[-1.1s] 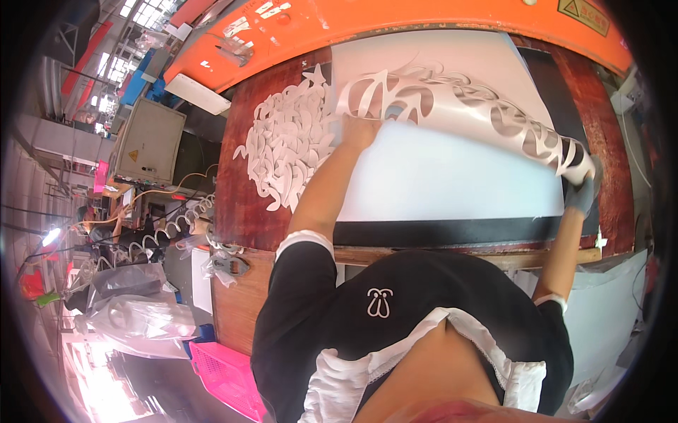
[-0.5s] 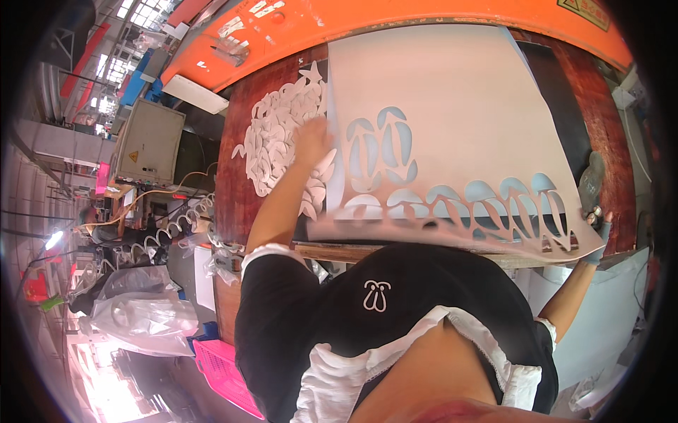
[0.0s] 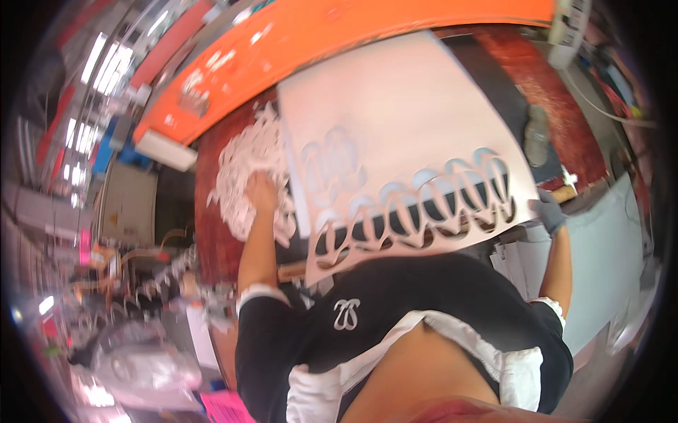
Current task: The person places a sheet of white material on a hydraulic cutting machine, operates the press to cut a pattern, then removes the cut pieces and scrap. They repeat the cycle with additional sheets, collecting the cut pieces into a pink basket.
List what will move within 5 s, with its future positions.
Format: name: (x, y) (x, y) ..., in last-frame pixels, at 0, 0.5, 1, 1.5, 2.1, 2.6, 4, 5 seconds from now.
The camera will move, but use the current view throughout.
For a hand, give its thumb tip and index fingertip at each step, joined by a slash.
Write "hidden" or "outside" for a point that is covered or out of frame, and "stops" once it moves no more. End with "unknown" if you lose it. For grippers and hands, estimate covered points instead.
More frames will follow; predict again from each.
pale sheet with cut-outs: (403, 148) (433, 162) (473, 206) (373, 343) (365, 259) (324, 238) (381, 135) (334, 149)
pink plastic basket: (225, 408) (225, 408) (225, 408) (225, 408) (225, 408) (225, 408) (225, 408) outside
bunch of white cut pieces: (252, 178) (246, 194) stops
left hand: (269, 181)/(264, 175) (331, 210)/(319, 194) (435, 277)/(437, 247) (300, 279)/(327, 267) (271, 274)/(269, 263) (252, 247)/(252, 235) (363, 196)/(343, 180) outside
right hand: (530, 203)/(525, 192) (555, 195)/(551, 193) unknown

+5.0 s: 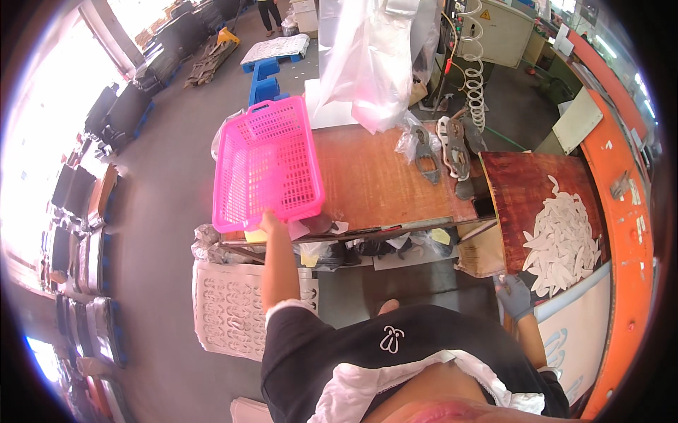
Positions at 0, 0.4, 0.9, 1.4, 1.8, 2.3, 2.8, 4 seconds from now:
pink plastic basket: (267, 164) (347, 210) (413, 232) (444, 237) (455, 245) (462, 253) (462, 256) (442, 243)
bunch of white cut pieces: (561, 241) (561, 241) (561, 241) (561, 241) (561, 241) (521, 252) (479, 261) (542, 230)
left hand: (269, 208)/(266, 207) (355, 279)/(334, 268) (328, 284)/(312, 278) (367, 285)/(363, 270) (397, 300)/(391, 277) (407, 301)/(406, 280) (411, 301)/(409, 278) (396, 301)/(389, 284)
right hand: (498, 290)/(504, 278) (424, 262)/(430, 248) (454, 271)/(453, 264) (472, 271)/(484, 255) (544, 264)/(554, 257) (540, 250)/(549, 251) (488, 247)/(496, 232) (583, 240)/(590, 248)

